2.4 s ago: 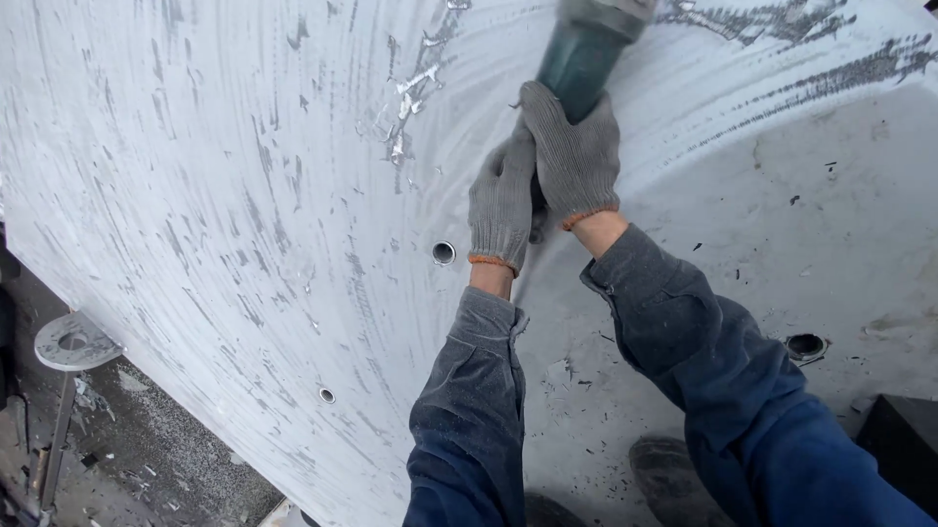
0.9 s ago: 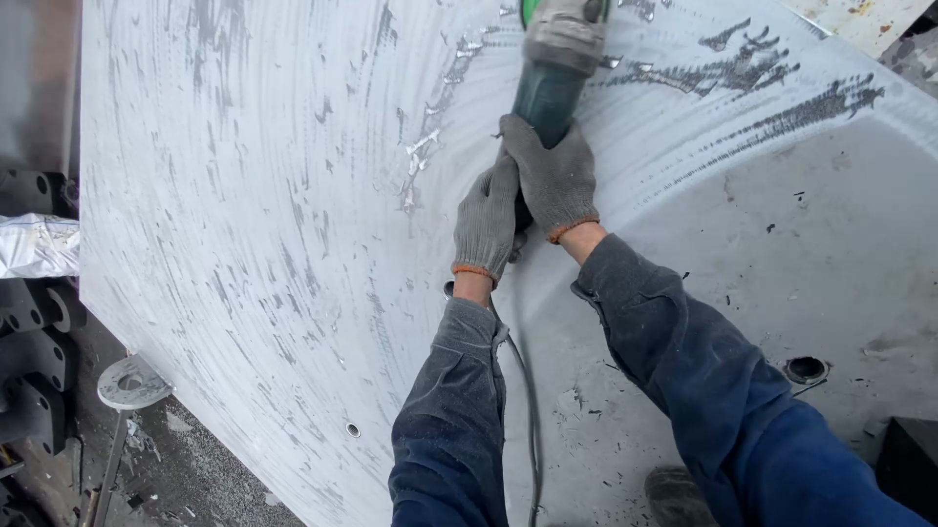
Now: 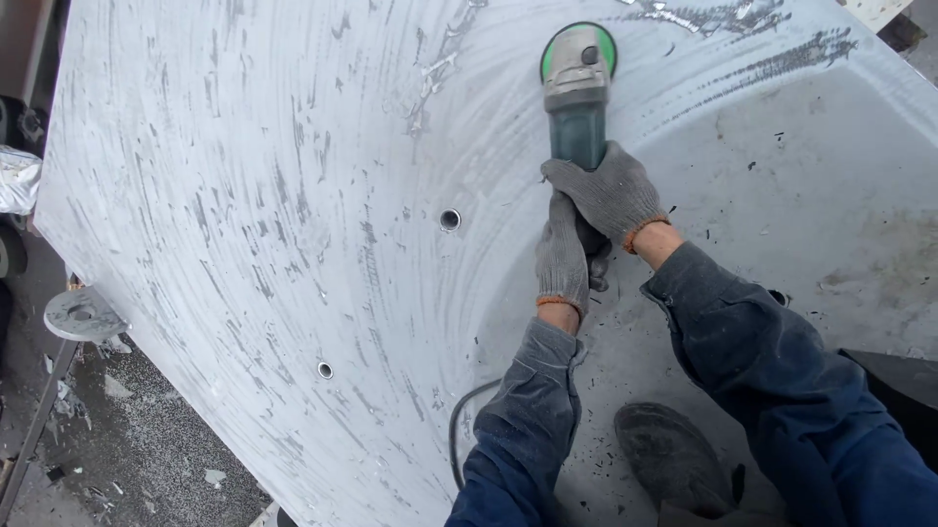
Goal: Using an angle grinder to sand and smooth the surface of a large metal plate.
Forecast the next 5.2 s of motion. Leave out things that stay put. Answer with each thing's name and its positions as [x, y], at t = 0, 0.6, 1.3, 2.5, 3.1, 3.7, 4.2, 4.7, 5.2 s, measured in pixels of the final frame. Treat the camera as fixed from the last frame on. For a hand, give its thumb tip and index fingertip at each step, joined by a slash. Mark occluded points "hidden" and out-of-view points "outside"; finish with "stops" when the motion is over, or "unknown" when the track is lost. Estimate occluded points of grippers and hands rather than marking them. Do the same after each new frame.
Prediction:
angle grinder with green disc: [577, 120] [547, 138] [497, 159] [472, 128] [488, 152] [504, 183] [513, 172] [596, 131] [664, 128]
left hand: [569, 202]/[578, 213] [548, 210]/[605, 221] [517, 232]/[569, 228] [497, 206]/[539, 201] [527, 223]/[569, 213] [557, 249]/[599, 238] [542, 238]/[585, 232] [588, 220]/[636, 239] [629, 223]/[680, 250]
right hand: [548, 172]/[589, 169] [536, 193]/[586, 172] [497, 209]/[541, 180] [473, 179]/[519, 159] [491, 207]/[537, 178] [516, 232]/[561, 199] [516, 225]/[560, 190] [581, 190]/[633, 175] [624, 191]/[674, 183]

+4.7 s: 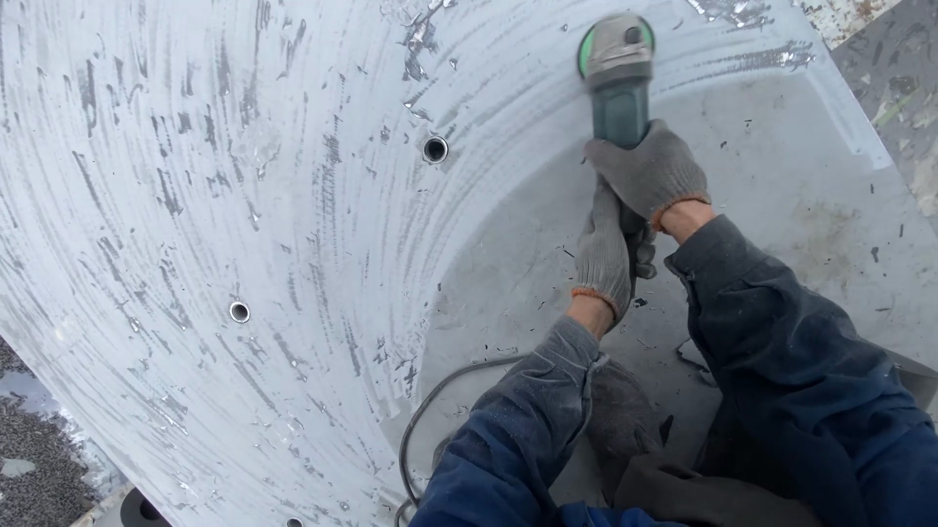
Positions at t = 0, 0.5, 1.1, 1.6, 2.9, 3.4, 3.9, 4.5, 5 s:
angle grinder with green disc: [619, 100] [678, 111] [707, 158] [523, 266] hidden [634, 218] [711, 272] [909, 324] [888, 263]
black rounded rubber block: [917, 382] [917, 382] [917, 382] [917, 382] outside outside stops
left hand: [599, 186]/[637, 212] [630, 198]/[667, 231] [660, 270]/[683, 296] [557, 279]/[566, 279] unknown
right hand: [590, 157]/[631, 157] [630, 166]/[665, 171] [694, 209]/[730, 202] [562, 291]/[582, 276] [920, 524]/outside [802, 345]/[828, 327] [720, 341]/[692, 334] [863, 383]/[833, 377] [824, 322]/[804, 319]

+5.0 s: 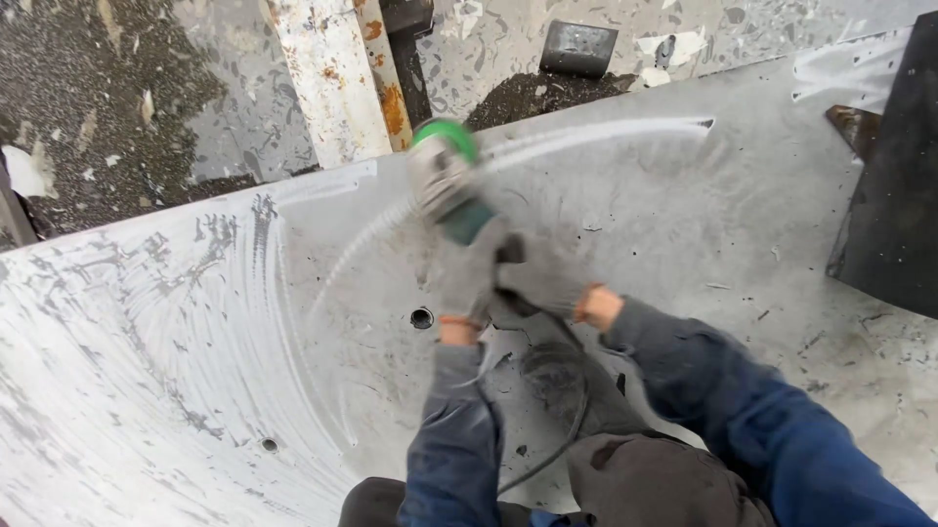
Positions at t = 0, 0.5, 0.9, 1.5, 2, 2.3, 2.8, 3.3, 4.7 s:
angle grinder with green disc: [460, 209] [707, 152] [499, 199] [794, 134] [594, 175] [772, 160] [500, 216] [525, 245] [660, 184]
left hand: [500, 221]/[482, 211] [750, 190]/[687, 174] [547, 217]/[535, 214] [825, 176]/[745, 157] [647, 195]/[608, 180] [804, 207]/[735, 178] [549, 236]/[554, 243] [573, 266]/[574, 270] [676, 238]/[628, 212]
right hand: [498, 270]/[500, 269] [689, 230]/[670, 230] [536, 269]/[538, 254] [766, 209]/[748, 200] [624, 252]/[620, 237] [731, 240]/[722, 231] [548, 284]/[543, 267] [558, 311]/[559, 275] [640, 269]/[643, 261]

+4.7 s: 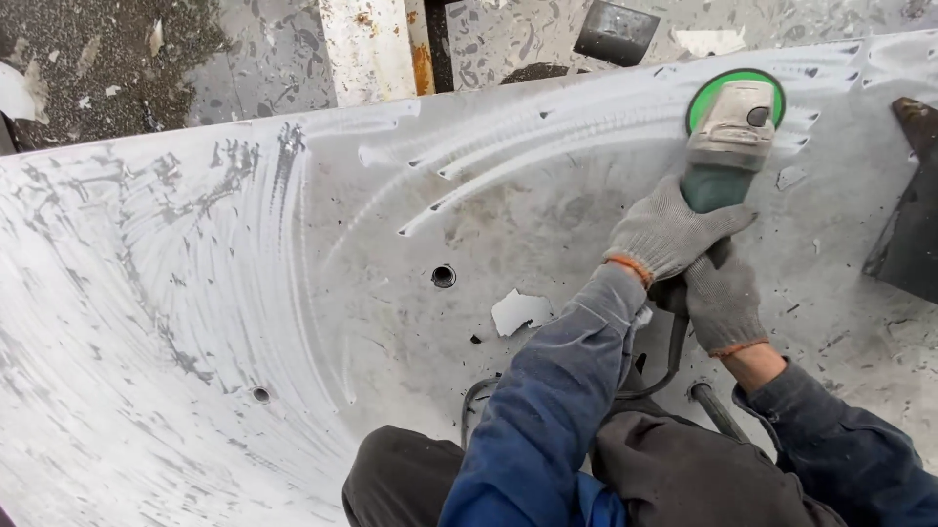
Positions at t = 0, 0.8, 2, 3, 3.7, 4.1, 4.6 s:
angle grinder with green disc: [723, 164] [618, 159] [334, 339] [371, 296] [318, 353] [540, 130] [328, 325]
left hand: [739, 218]/[680, 192] [636, 209]/[584, 196] [359, 336]/[368, 320] [393, 301]/[404, 289] [329, 349]/[346, 327] [551, 160]/[543, 159] [339, 324]/[360, 306]
right hand: [686, 251]/[688, 245] [599, 250]/[604, 241] [382, 365]/[398, 330] [415, 339]/[436, 304] [366, 371]/[386, 331] [530, 215]/[552, 215] [367, 355]/[382, 312]

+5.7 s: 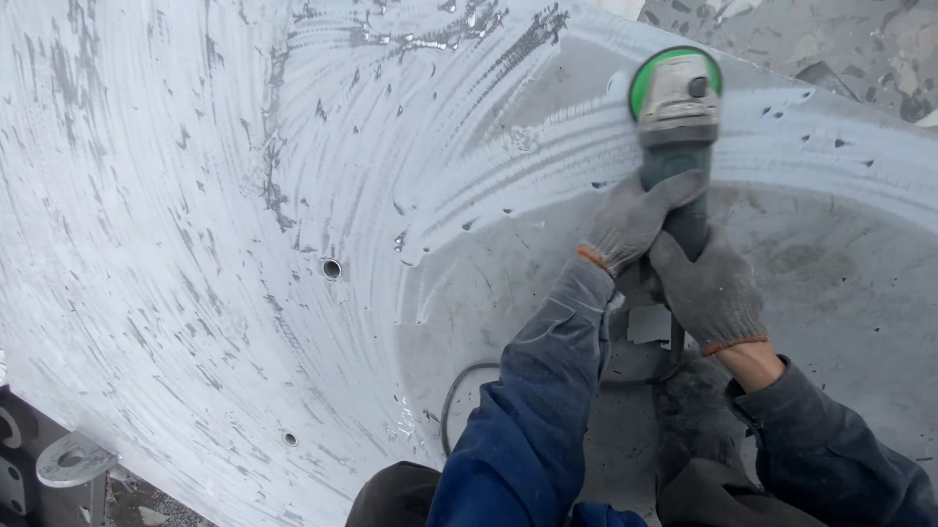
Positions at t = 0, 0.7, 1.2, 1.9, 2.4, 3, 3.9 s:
angle grinder with green disc: [677, 149] [547, 155] [515, 156] [708, 140] [766, 163] [601, 122] [767, 149]
left hand: [696, 180]/[681, 180] [565, 179]/[573, 184] [521, 171]/[537, 174] [723, 168]/[705, 169] [788, 200]/[764, 197] [612, 140]/[608, 148] [797, 175]/[765, 188]
right hand: [652, 237]/[672, 254] [569, 241]/[606, 236] [530, 229]/[570, 218] [678, 231]/[695, 263] [727, 259]/[753, 274] [607, 210]/[642, 211] [742, 246]/[761, 255]

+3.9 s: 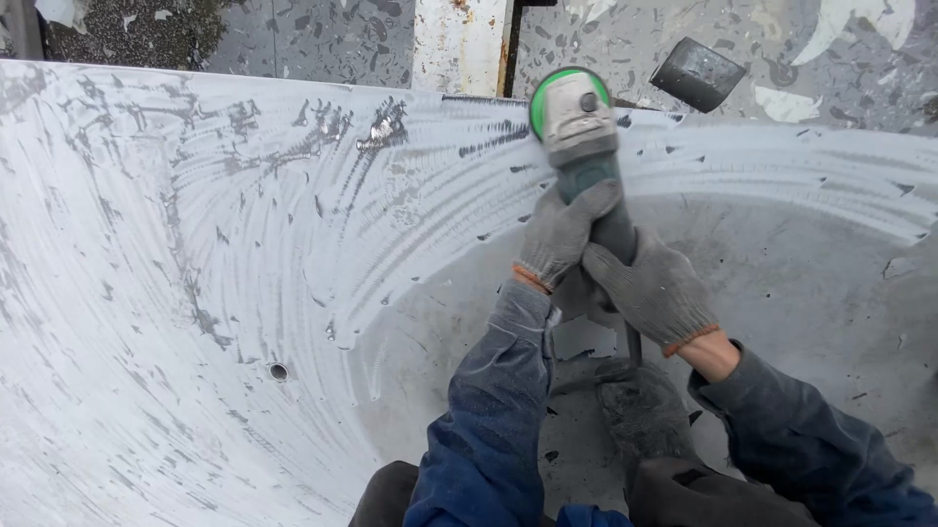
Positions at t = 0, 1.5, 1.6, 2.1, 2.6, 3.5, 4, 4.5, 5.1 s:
angle grinder with green disc: [585, 165] [400, 244] [454, 230] [398, 254] [587, 198] [472, 246] [570, 196] [370, 318] [402, 335]
left hand: [608, 187]/[605, 194] [406, 257]/[427, 247] [464, 246]/[486, 240] [412, 266]/[437, 254] [604, 236]/[588, 227] [478, 271]/[502, 254] [570, 222]/[572, 206] [375, 328]/[404, 305] [408, 359]/[434, 324]
right hand: [588, 259]/[618, 256] [454, 314]/[470, 269] [498, 315]/[521, 276] [448, 327]/[484, 287] [573, 308]/[620, 288] [502, 340]/[543, 290] [560, 304]/[607, 280] [419, 387]/[436, 328] [447, 400]/[470, 343]

